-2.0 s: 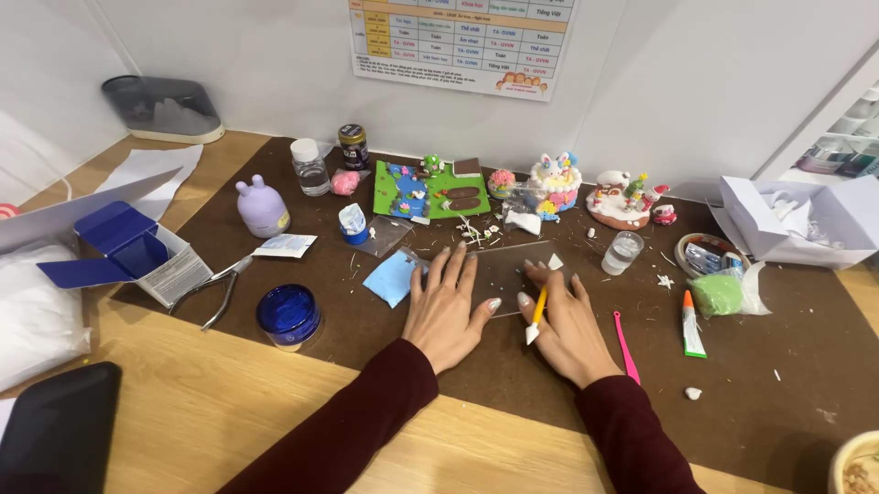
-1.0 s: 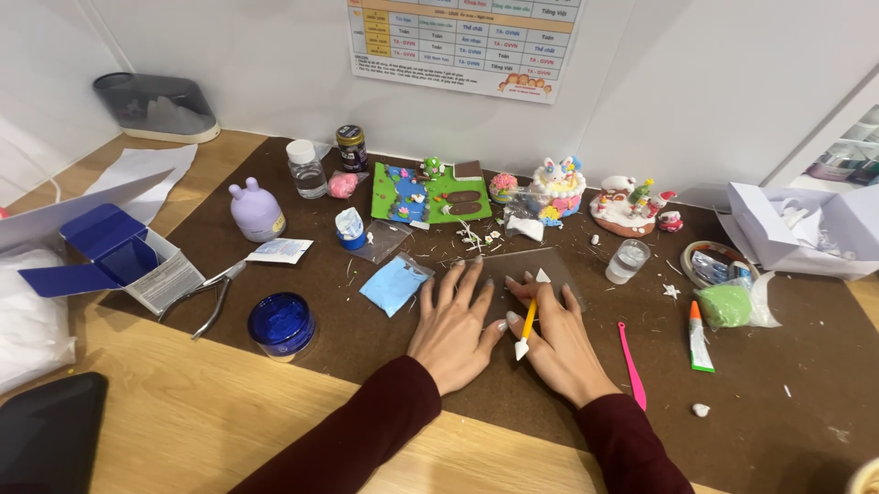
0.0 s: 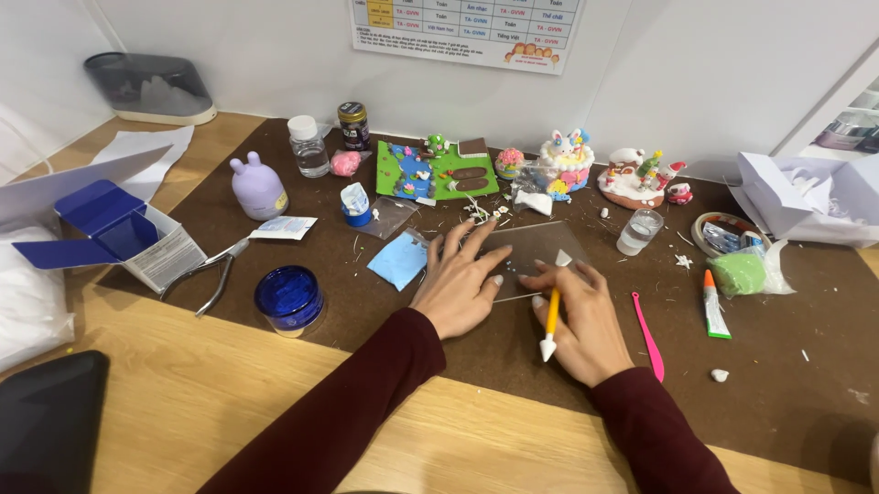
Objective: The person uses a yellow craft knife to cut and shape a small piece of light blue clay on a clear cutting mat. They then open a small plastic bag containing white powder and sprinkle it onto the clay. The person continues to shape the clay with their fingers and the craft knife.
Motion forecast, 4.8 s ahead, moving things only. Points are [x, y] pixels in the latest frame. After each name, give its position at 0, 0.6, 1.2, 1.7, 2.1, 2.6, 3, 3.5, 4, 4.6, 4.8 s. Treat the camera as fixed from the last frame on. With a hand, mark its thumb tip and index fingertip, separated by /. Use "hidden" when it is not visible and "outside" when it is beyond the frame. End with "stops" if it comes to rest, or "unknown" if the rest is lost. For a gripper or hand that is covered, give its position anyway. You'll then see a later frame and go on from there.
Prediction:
yellow craft knife with white tips: [554, 310] [540, 307] [536, 303] [529, 297] [531, 311] [529, 301] [536, 295] stops
right hand: [535, 300]/[532, 284] [524, 302]/[522, 285] [521, 297]/[523, 286] [516, 290]/[518, 277] [517, 308]/[515, 294] [517, 296]/[519, 283] [522, 290]/[524, 274] [520, 286]/[521, 267] [525, 286]/[521, 271] stops

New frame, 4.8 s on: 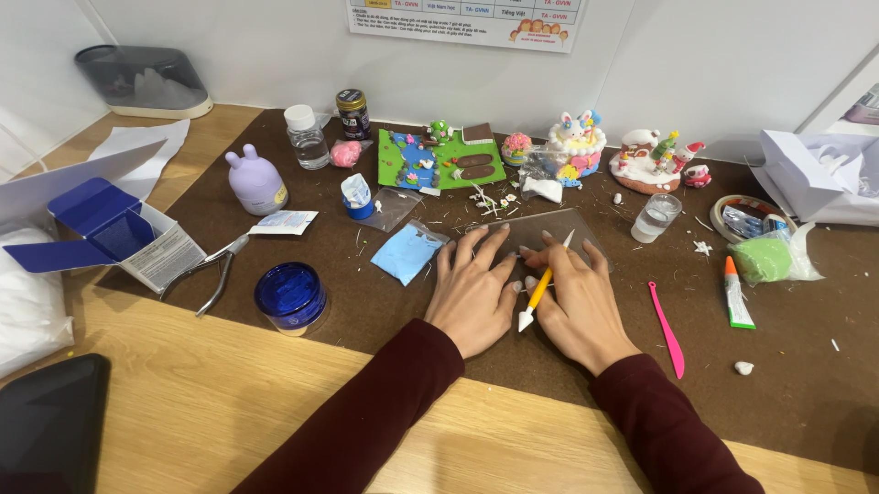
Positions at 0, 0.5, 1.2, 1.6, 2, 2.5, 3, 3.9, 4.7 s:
yellow craft knife with white tips: [544, 284] [550, 284] [570, 270] [579, 281] [579, 282] [571, 284] [563, 277] [561, 270] [568, 259]
left hand: [514, 285]/[512, 260] [512, 286]/[512, 260] [523, 291]/[537, 267] [519, 284]/[525, 264] [518, 285]/[519, 262] [518, 285]/[523, 264] [518, 282]/[522, 263] [517, 280]/[525, 259] [509, 277]/[518, 258]
right hand: [530, 281]/[529, 268] [536, 284]/[533, 268] [557, 271]/[556, 258] [558, 282]/[559, 270] [561, 283]/[557, 272] [552, 289]/[546, 274] [543, 287]/[538, 271] [549, 274]/[552, 255] [552, 264]/[561, 254]

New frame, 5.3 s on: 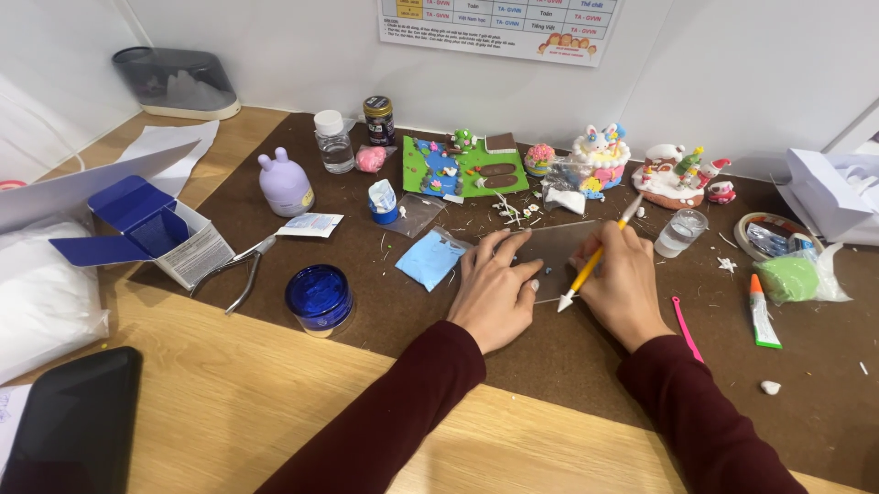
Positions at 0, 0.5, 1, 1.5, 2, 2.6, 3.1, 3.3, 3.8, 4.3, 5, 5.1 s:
yellow craft knife with white tips: [597, 257] [594, 273] [588, 288] [596, 284] [584, 293] [577, 296] [572, 300] [573, 300] [583, 293] [586, 283] [609, 266] [606, 268]
left hand: [530, 285]/[540, 268] [532, 290]/[543, 271] [532, 291]/[549, 271] [533, 290]/[550, 269] [539, 302]/[544, 276] [540, 302]/[544, 275] [534, 299]/[536, 271] [533, 296]/[535, 270] [529, 292]/[534, 269] [526, 288]/[536, 265] [558, 260]/[566, 272] [556, 259]/[564, 271]
right hand: [574, 266]/[592, 253] [564, 273]/[586, 266] [565, 291]/[576, 280] [577, 286]/[585, 276] [576, 301]/[573, 288] [577, 311]/[567, 295] [574, 312]/[561, 297] [574, 310]/[563, 296] [576, 301]/[570, 293] [565, 292]/[569, 280] [564, 266]/[594, 247] [561, 267]/[588, 248]

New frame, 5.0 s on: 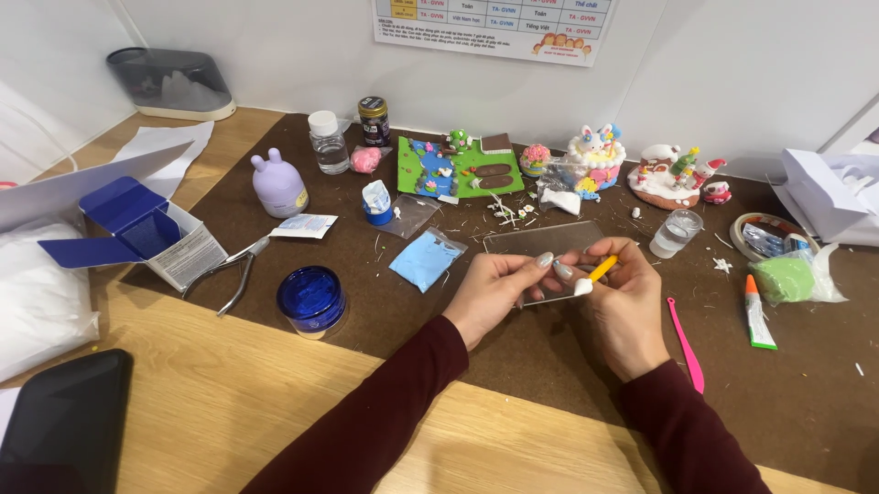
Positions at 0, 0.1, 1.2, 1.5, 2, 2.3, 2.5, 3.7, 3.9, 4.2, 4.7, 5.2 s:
yellow craft knife with white tips: [603, 268] [601, 270] [597, 282] [597, 286] [603, 280] [602, 286] [598, 286] [578, 292] [576, 293] [582, 289] [577, 283] [653, 301]
small piece of light blue clay: [554, 262] [554, 263] [549, 262] [549, 264] [544, 265] [546, 261] [548, 268] [543, 273] [544, 275] [549, 271] [548, 276] [547, 280]
left hand: [552, 261]/[560, 273] [551, 260]/[559, 272] [545, 256]/[555, 268] [546, 260]/[551, 268] [541, 257]/[544, 263] [545, 254]/[550, 268] [547, 260]/[551, 266] [545, 261]/[547, 263] [547, 262]/[549, 267] [541, 258]/[547, 270] [509, 258]/[513, 259] [527, 292]/[545, 272]
right hand: [559, 267]/[588, 248] [556, 268]/[583, 249] [559, 273]/[583, 259] [556, 274]/[576, 255] [551, 274]/[580, 250] [556, 272]/[577, 258] [553, 275]/[574, 258] [548, 278]/[548, 256] [544, 281]/[541, 259] [552, 278]/[549, 262] [551, 286]/[546, 261] [613, 287]/[606, 274]

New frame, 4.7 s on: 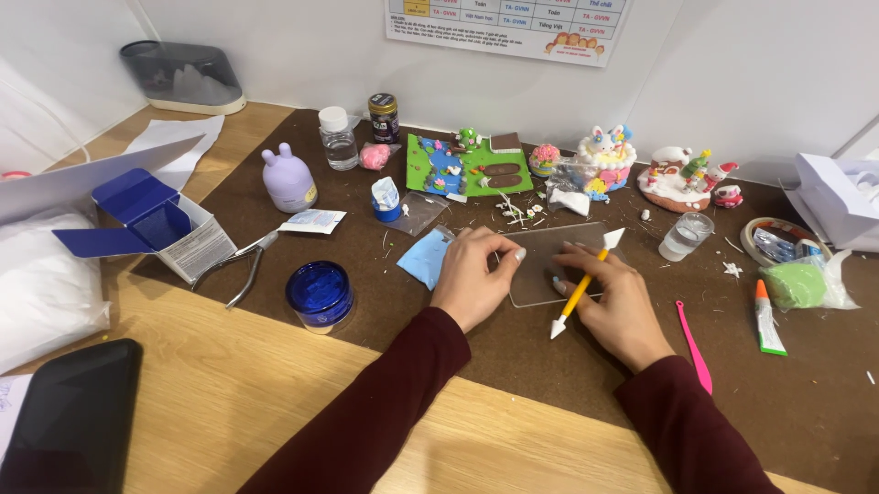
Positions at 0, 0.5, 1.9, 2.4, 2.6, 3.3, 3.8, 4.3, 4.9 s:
yellow craft knife with white tips: [585, 283] [662, 302] [634, 326] [629, 322] stops
left hand: [517, 256]/[522, 258] [535, 291]/[553, 272] [536, 292]/[547, 280] stops
right hand: [558, 285]/[554, 260] [622, 287]/[614, 274] [599, 315]/[591, 307] [600, 311]/[591, 302] [600, 310]/[592, 301] [600, 310]/[591, 299] [605, 310]/[593, 296] [599, 309]/[592, 299] [592, 311]/[587, 301]

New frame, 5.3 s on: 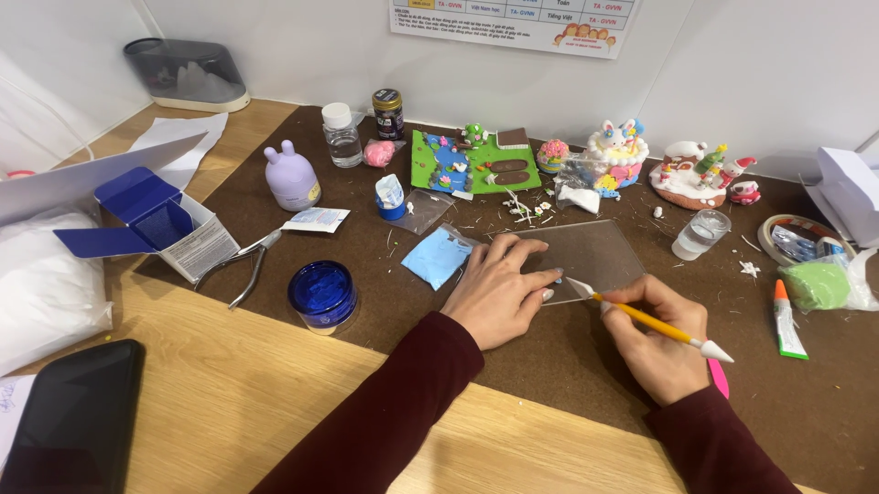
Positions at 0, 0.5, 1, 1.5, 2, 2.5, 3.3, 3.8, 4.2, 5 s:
yellow craft knife with white tips: [648, 321] [650, 321] [638, 325] [658, 328] [644, 320] [623, 324] [645, 301] [642, 297] [662, 266] [662, 266]
small piece of light blue clay: [559, 280] [562, 281] [561, 282] [558, 280] [562, 276] [563, 274] [582, 275] [582, 275] [582, 275] hidden
small clear plastic bag: [580, 169] [580, 169] [580, 169] [580, 169] [580, 169] [580, 169] [589, 163] [590, 153] [580, 246] [590, 275]
left hand: [542, 293]/[554, 280] [543, 294]/[551, 276] [543, 294]/[554, 283] [543, 294]/[552, 281] [528, 272]/[541, 255] [545, 291]/[558, 275] [577, 160]/[575, 132] [574, 139]/[575, 152] [584, 241]/[584, 251] [593, 260]/[590, 276]
right hand: [613, 307]/[604, 297] [614, 312]/[605, 301] [603, 313]/[597, 306] [623, 310]/[616, 305] [613, 307]/[606, 307] [594, 307]/[594, 310] [622, 286]/[618, 277] [664, 301]/[648, 257] [589, 242]/[571, 289] [605, 252]/[587, 303]

